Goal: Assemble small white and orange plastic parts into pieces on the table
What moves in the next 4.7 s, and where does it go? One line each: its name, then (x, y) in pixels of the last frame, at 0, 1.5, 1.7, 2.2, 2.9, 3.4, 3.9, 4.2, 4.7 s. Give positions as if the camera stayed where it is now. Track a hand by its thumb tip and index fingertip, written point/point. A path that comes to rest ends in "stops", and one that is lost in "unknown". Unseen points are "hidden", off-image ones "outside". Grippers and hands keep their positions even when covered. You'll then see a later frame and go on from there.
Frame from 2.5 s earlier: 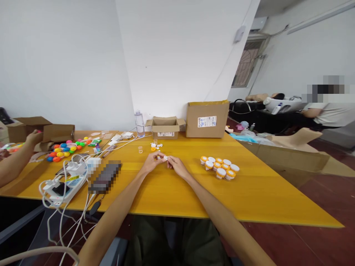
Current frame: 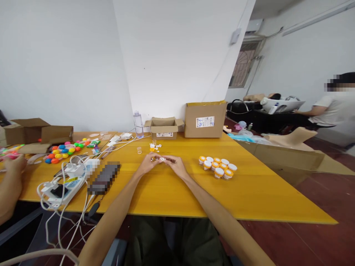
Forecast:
left hand: (162, 160)/(162, 161) (162, 161)/(163, 160) (157, 156)/(158, 156) (146, 158)/(148, 160) (152, 157)/(154, 159) (160, 160)/(161, 161) (151, 157)/(153, 160) (151, 160)/(153, 162) (152, 161)/(154, 160)
right hand: (162, 161)/(159, 158) (163, 157)/(165, 167) (164, 157)/(164, 165) (162, 160)/(163, 166) (160, 164)/(162, 167) (161, 161)/(162, 167) (160, 165)/(155, 160) (160, 167)/(156, 164) (163, 165)/(161, 167)

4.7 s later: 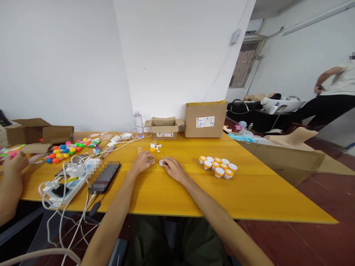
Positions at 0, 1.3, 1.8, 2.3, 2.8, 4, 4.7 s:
left hand: (153, 160)/(155, 160) (162, 166)/(164, 159) (162, 166)/(165, 159) (162, 166)/(164, 162) (162, 165)/(163, 166) stops

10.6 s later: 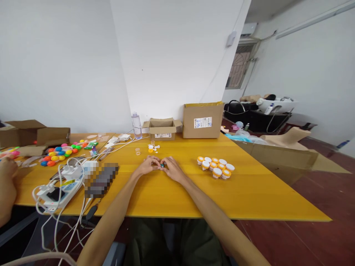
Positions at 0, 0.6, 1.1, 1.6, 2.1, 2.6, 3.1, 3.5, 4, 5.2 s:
small teal plastic toy: (162, 165) (160, 167) (160, 166) (160, 166) (160, 167) (160, 166) (159, 161) (153, 153) (157, 156) (160, 162)
left hand: (161, 169)/(160, 169) (157, 165)/(157, 167) (155, 166)/(157, 165) (158, 169)/(160, 166) (161, 170)/(161, 167) (161, 170)/(161, 167) (160, 163)/(159, 162) (153, 154)/(152, 153) (157, 158)/(156, 156) (151, 160)/(153, 159)
right hand: (159, 169)/(160, 167) (160, 168)/(160, 167) (160, 169)/(161, 169) (159, 170)/(159, 169) (161, 167)/(160, 169) (162, 166)/(161, 169) (164, 159)/(163, 163) (157, 170)/(156, 172) (164, 162)/(161, 163) (163, 166)/(158, 165)

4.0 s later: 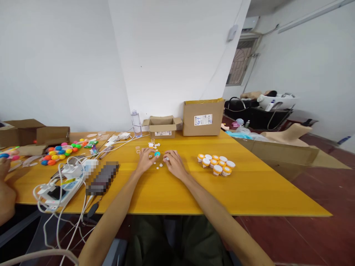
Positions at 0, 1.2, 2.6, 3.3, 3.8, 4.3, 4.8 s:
left hand: (157, 156)/(157, 154) (151, 159)/(153, 157) (149, 156)/(150, 158) (150, 158)/(152, 156) (147, 160)/(153, 156) (145, 160)/(155, 156) (149, 160)/(157, 159)

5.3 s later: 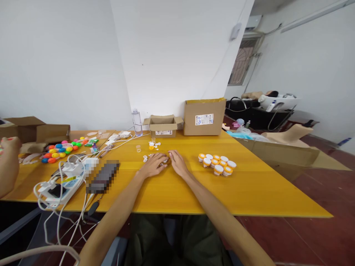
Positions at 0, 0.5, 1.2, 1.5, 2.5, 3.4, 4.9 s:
left hand: (164, 166)/(169, 161) (152, 159)/(157, 154) (156, 161)/(159, 155) (155, 161)/(158, 155) (155, 159)/(154, 159) (148, 161)/(150, 161) (154, 162)/(158, 158)
right hand: (169, 154)/(164, 154) (165, 159)/(160, 160) (163, 162)/(158, 161) (162, 162)/(157, 161) (160, 165)/(158, 161) (162, 162)/(159, 160) (160, 165)/(158, 159)

